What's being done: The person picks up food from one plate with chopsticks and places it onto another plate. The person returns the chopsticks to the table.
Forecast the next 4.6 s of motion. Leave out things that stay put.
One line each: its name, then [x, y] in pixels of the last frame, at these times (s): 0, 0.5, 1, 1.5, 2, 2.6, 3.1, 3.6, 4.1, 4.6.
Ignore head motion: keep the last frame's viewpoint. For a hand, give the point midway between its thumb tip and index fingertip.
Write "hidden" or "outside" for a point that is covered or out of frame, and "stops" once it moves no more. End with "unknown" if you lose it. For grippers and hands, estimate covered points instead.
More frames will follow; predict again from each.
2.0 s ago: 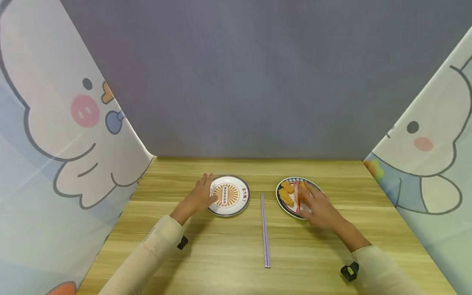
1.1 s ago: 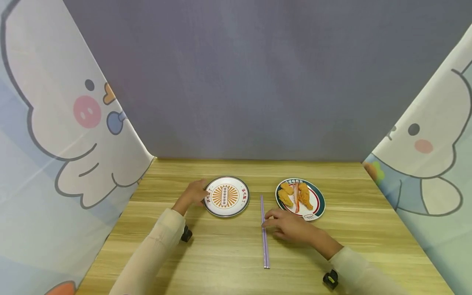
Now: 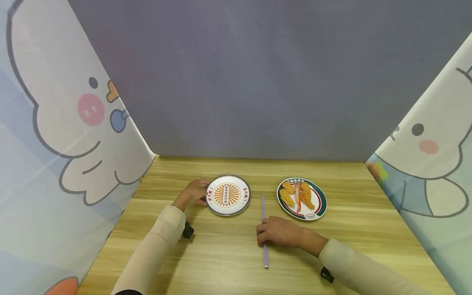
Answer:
pair of purple chopsticks: [265, 232] [265, 233] [261, 223] [265, 204] [266, 203] [267, 204] [274, 196] [285, 189] [303, 182] [315, 183]
right hand: [262, 251] [263, 252] [258, 233] [266, 206] [265, 206] [265, 210] [269, 196] [281, 186] [301, 178] [313, 177]

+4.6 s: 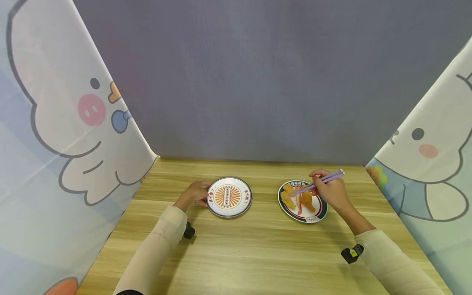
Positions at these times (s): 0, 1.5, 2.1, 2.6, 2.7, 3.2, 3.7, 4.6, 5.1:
pair of purple chopsticks: [316, 184] [319, 187] [317, 189] [319, 186] [319, 186] [308, 183] [289, 182] [270, 184] [267, 186]
fried chicken wing: [288, 200] [288, 200] [289, 199] [289, 196] [290, 195] [278, 193] [261, 193] [244, 194] [241, 194]
right hand: [315, 179] [322, 180] [320, 182] [322, 180] [322, 179] [311, 176] [292, 175] [272, 177] [268, 178]

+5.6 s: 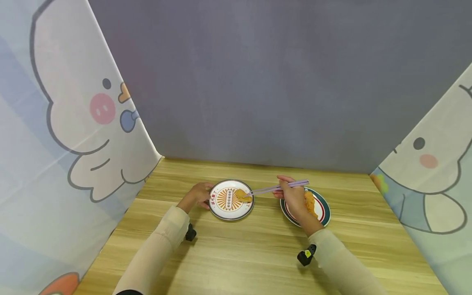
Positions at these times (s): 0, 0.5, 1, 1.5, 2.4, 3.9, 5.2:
pair of purple chopsticks: [277, 188] [285, 187] [296, 186] [309, 188] [323, 190] [326, 192] [307, 187]
small fried chicken piece: [292, 196] [292, 196] [292, 196] [292, 196] [292, 196] [290, 198] [273, 192]
right hand: [280, 180] [289, 178] [299, 178] [314, 178] [327, 181] [328, 187] [311, 181]

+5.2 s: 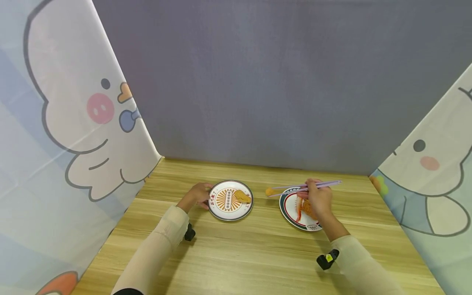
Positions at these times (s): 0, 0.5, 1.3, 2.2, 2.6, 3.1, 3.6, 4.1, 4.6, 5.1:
pair of purple chopsticks: [307, 188] [294, 188] [275, 192] [271, 193] [274, 193] [283, 190] [296, 189] [310, 188] [325, 188] [335, 186]
small fried chicken piece: [271, 193] [260, 194] [244, 201] [237, 204] stops
right hand: [311, 182] [298, 183] [278, 187] [274, 190] [277, 188] [287, 185] [301, 183] [316, 182] [328, 183] [337, 181]

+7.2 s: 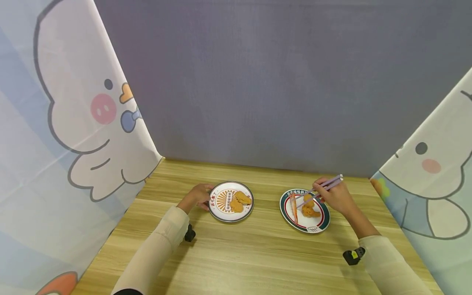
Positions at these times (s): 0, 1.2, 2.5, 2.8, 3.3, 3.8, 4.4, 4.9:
pair of purple chopsticks: [320, 189] [325, 194] [312, 188] [305, 186] [292, 186] [283, 185] [272, 187] [267, 187]
red and white crab leg: [294, 207] [294, 207] [277, 196] [271, 195] [260, 194] [253, 193] [243, 196] [238, 197]
right hand: [317, 189] [323, 192] [310, 184] [303, 182] [290, 182] [280, 182] [268, 184] [263, 184]

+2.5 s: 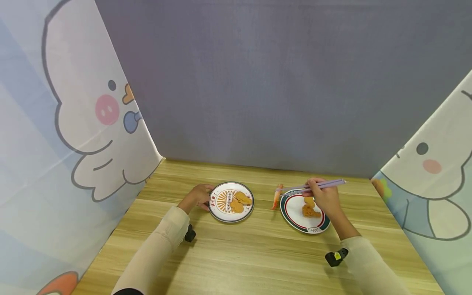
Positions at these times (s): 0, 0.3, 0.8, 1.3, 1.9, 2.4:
pair of purple chopsticks: [312, 188] [305, 186] [292, 186] [283, 185] [273, 187] [267, 188]
red and white crab leg: [277, 196] [271, 195] [260, 195] [253, 194] [243, 196] [238, 197]
right hand: [310, 184] [303, 182] [290, 182] [280, 182] [269, 184] [263, 184]

